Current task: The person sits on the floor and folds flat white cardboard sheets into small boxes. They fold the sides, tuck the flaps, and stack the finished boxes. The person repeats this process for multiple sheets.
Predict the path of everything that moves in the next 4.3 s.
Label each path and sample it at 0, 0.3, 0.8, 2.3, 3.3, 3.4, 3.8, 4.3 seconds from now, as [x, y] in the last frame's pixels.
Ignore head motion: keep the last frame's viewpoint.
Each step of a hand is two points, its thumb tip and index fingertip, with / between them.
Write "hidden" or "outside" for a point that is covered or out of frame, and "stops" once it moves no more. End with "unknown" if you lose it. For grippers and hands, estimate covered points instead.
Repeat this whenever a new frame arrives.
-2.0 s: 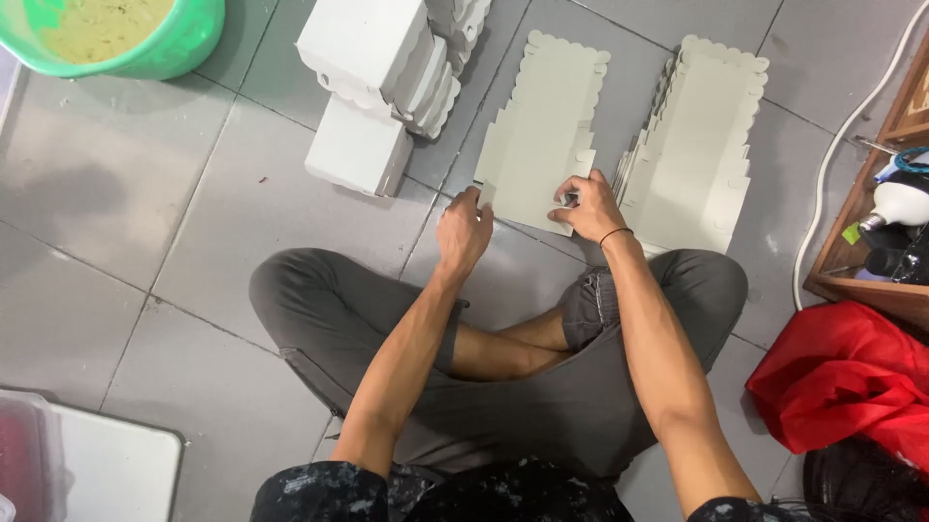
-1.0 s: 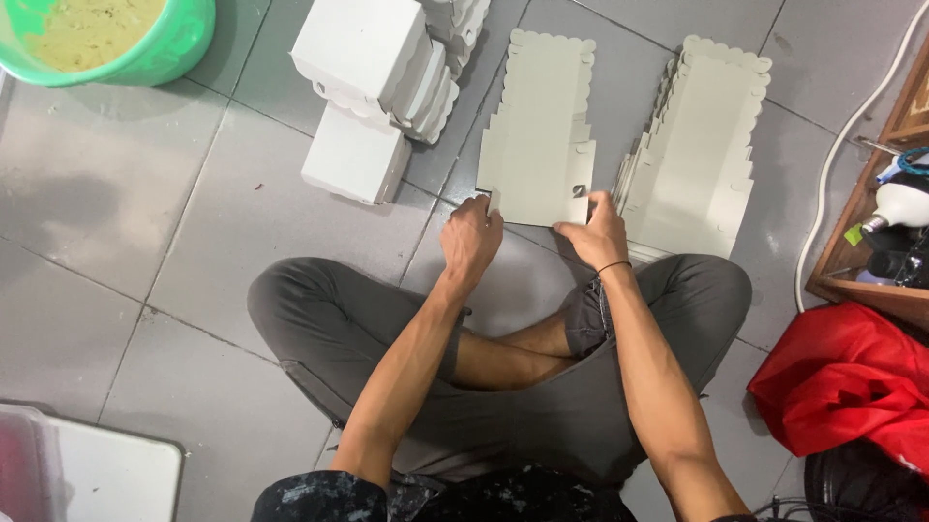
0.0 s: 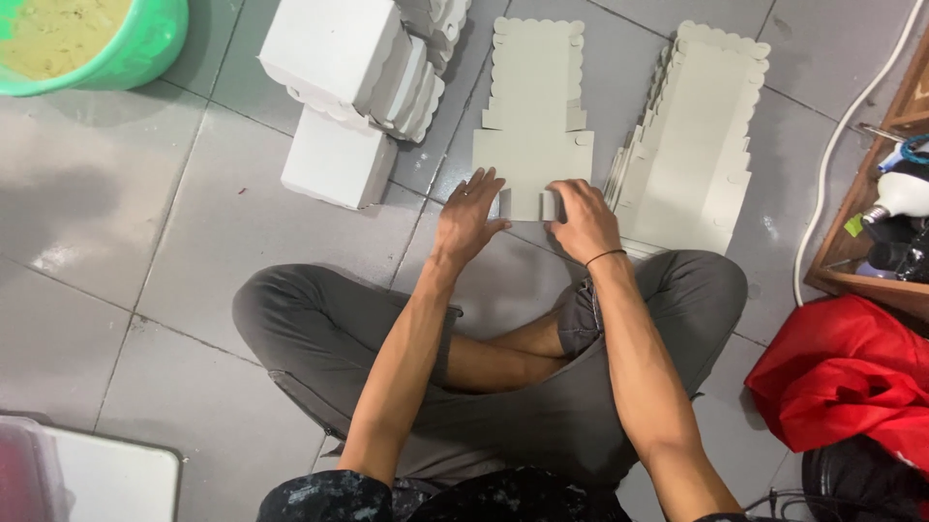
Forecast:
white scalloped cardboard box blank: [536, 123] [535, 120] [532, 115] [532, 130] [515, 130] [510, 125] [509, 125] [499, 132]
left hand: [510, 226]/[505, 183] [512, 200]/[502, 190] [517, 196]/[488, 177] [518, 198]/[507, 187] [464, 199]/[464, 190] [462, 197]/[460, 187] [538, 215]/[527, 197] [513, 208]/[514, 201]
right hand: [552, 225]/[550, 189] [559, 189]/[573, 172] [517, 211]/[520, 180] [528, 197]/[519, 190] [594, 163]/[611, 151] [570, 176]/[582, 170] [557, 181]/[568, 158] [530, 208]/[532, 184]

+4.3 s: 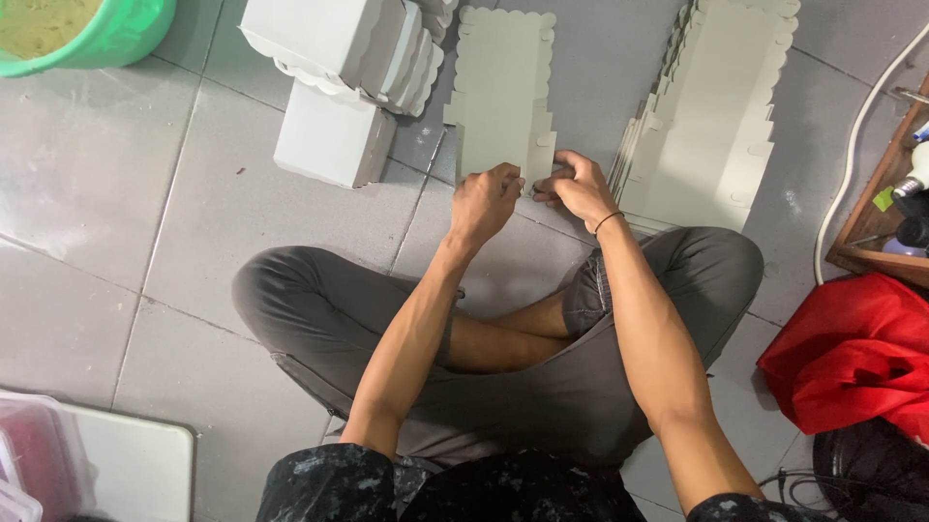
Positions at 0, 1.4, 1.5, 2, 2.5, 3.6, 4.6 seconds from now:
white scalloped cardboard box blank: [502, 104] [496, 132] [499, 133] [520, 133] [481, 140] [491, 139] [510, 138]
left hand: [517, 186]/[518, 179] [443, 147]/[433, 138] [453, 151]/[447, 141] [485, 158]/[483, 146] [522, 155]/[495, 150] [527, 174]/[527, 168] [525, 176]/[525, 172]
right hand: [536, 185]/[538, 160] [547, 167]/[551, 158] [549, 167]/[553, 158] [555, 162]/[579, 138] [522, 187]/[516, 167] [530, 164]/[542, 153] [532, 174]/[537, 164]

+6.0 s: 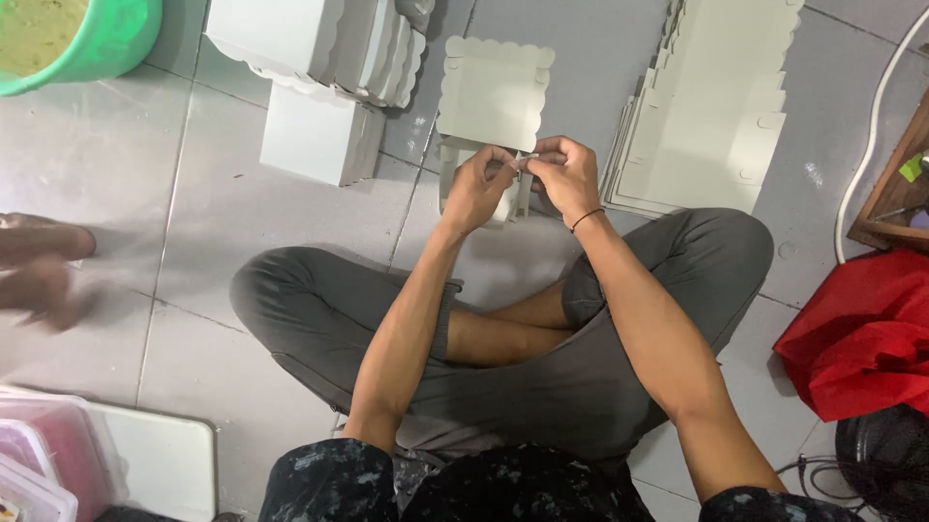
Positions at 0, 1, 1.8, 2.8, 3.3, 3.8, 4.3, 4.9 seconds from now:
white scalloped cardboard box blank: [491, 130] [490, 131] [531, 137] [572, 146] [584, 151] [581, 149] [566, 143] [554, 140]
left hand: [513, 165]/[514, 165] [512, 164]/[511, 160] [506, 154]/[507, 146] [505, 166]/[510, 151] [512, 165]/[514, 160] [499, 164]/[502, 151] [508, 165]/[510, 161] [507, 164]/[502, 167]
right hand: [528, 163]/[529, 149] [519, 167]/[523, 157] [562, 160]/[566, 170] [555, 137]/[549, 132] [544, 144]/[535, 140] [549, 149]/[536, 145] [531, 169]/[527, 153] [519, 174]/[518, 151]

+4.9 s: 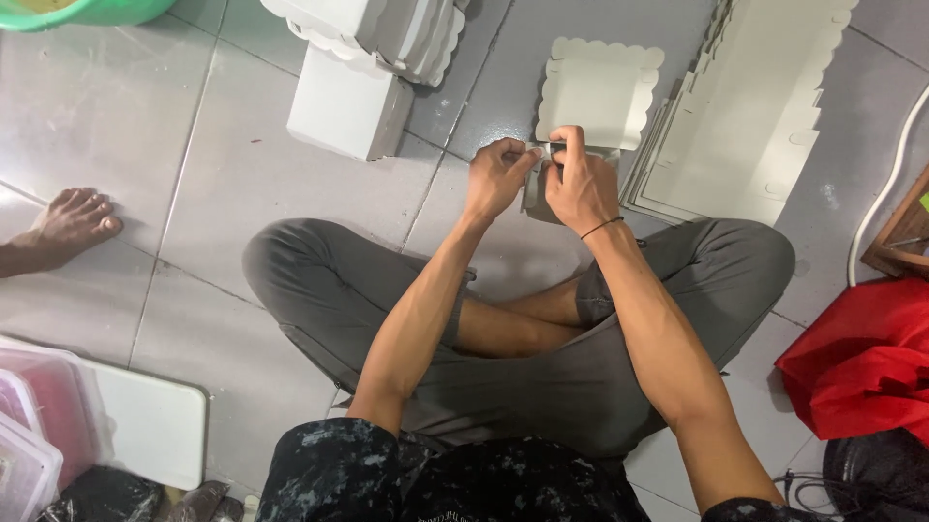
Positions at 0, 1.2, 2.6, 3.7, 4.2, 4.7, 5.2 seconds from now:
white scalloped cardboard box blank: [589, 133] [589, 125] [575, 138] [553, 176] [566, 198] [574, 195] [566, 195]
left hand: [538, 153]/[531, 156] [546, 152]/[539, 155] [532, 162]/[526, 167] [523, 137]/[512, 90] [543, 148]/[566, 134] [538, 149]/[528, 95] [540, 142]/[522, 97]
right hand: [550, 164]/[553, 141] [553, 159]/[558, 155] [545, 168]/[541, 165] [596, 120]/[594, 95] [564, 138]/[581, 118] [559, 139]/[567, 134] [549, 139]/[559, 133]

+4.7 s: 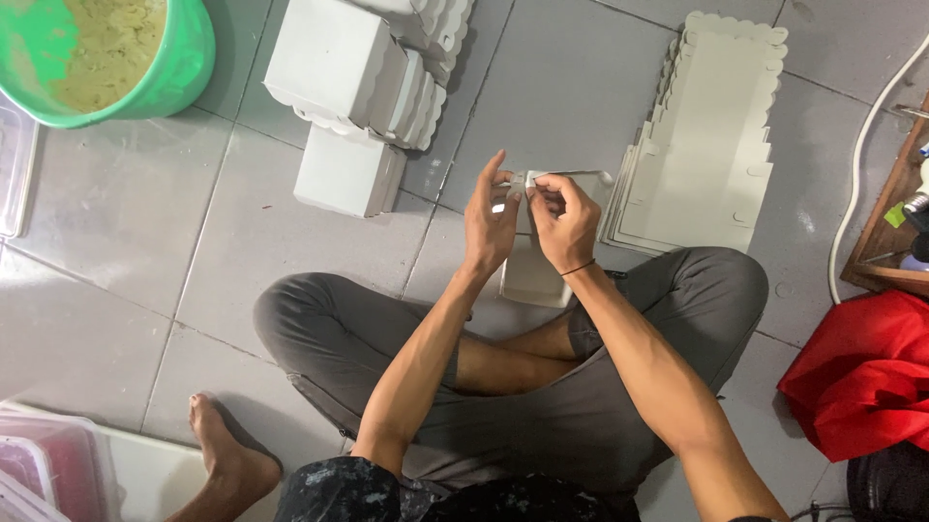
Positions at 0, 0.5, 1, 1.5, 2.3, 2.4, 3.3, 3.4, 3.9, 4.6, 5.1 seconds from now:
left hand: [513, 197]/[498, 153] [513, 191]/[492, 155] [513, 192]/[498, 155] [513, 191]/[499, 156] [513, 194]/[496, 161] [513, 194]/[496, 161] [515, 195]/[495, 163] [517, 195]/[497, 163] [520, 194]/[503, 164] [530, 195]/[519, 172] [508, 199]/[516, 180]
right hand: [530, 187]/[536, 182] [521, 188]/[529, 182] [518, 187]/[527, 181] [520, 188]/[526, 182] [519, 190]/[524, 186] [520, 188]/[524, 185] [525, 195]/[520, 191] [526, 194]/[522, 189] [522, 194]/[525, 185] [526, 195]/[527, 188] [523, 199]/[513, 189]

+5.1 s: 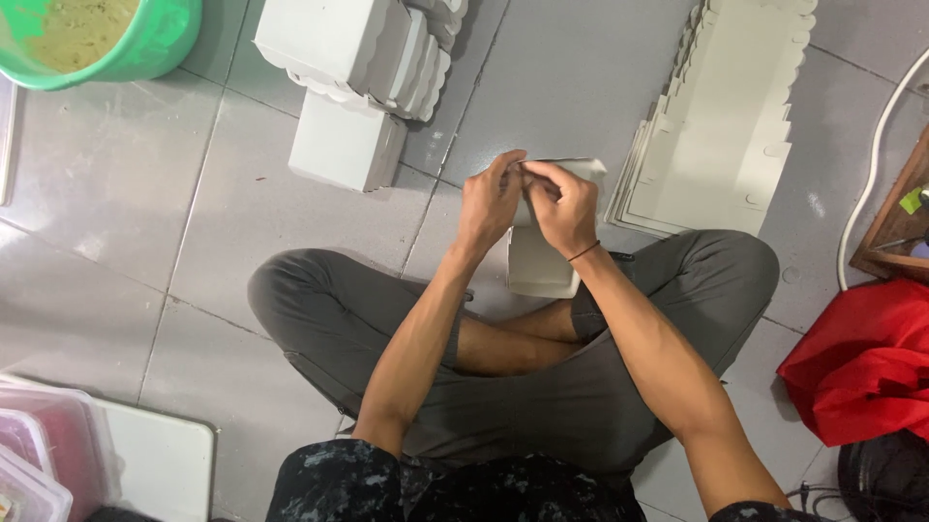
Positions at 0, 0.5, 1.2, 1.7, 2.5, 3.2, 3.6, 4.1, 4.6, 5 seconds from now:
white scalloped cardboard box blank: [549, 226] [522, 201] [523, 215] [522, 216] [516, 219] stops
left hand: [515, 175]/[524, 155] [471, 157]/[477, 134] [520, 165]/[515, 143] [525, 166]/[522, 148] stops
right hand: [532, 175]/[522, 165] [558, 152]/[565, 149] [545, 158]/[544, 150] [541, 161]/[541, 158] [547, 167]/[547, 166] [545, 167]/[545, 168] [544, 166]/[544, 169] [543, 170]/[543, 170] [542, 167]/[541, 167] [533, 168]/[536, 166]

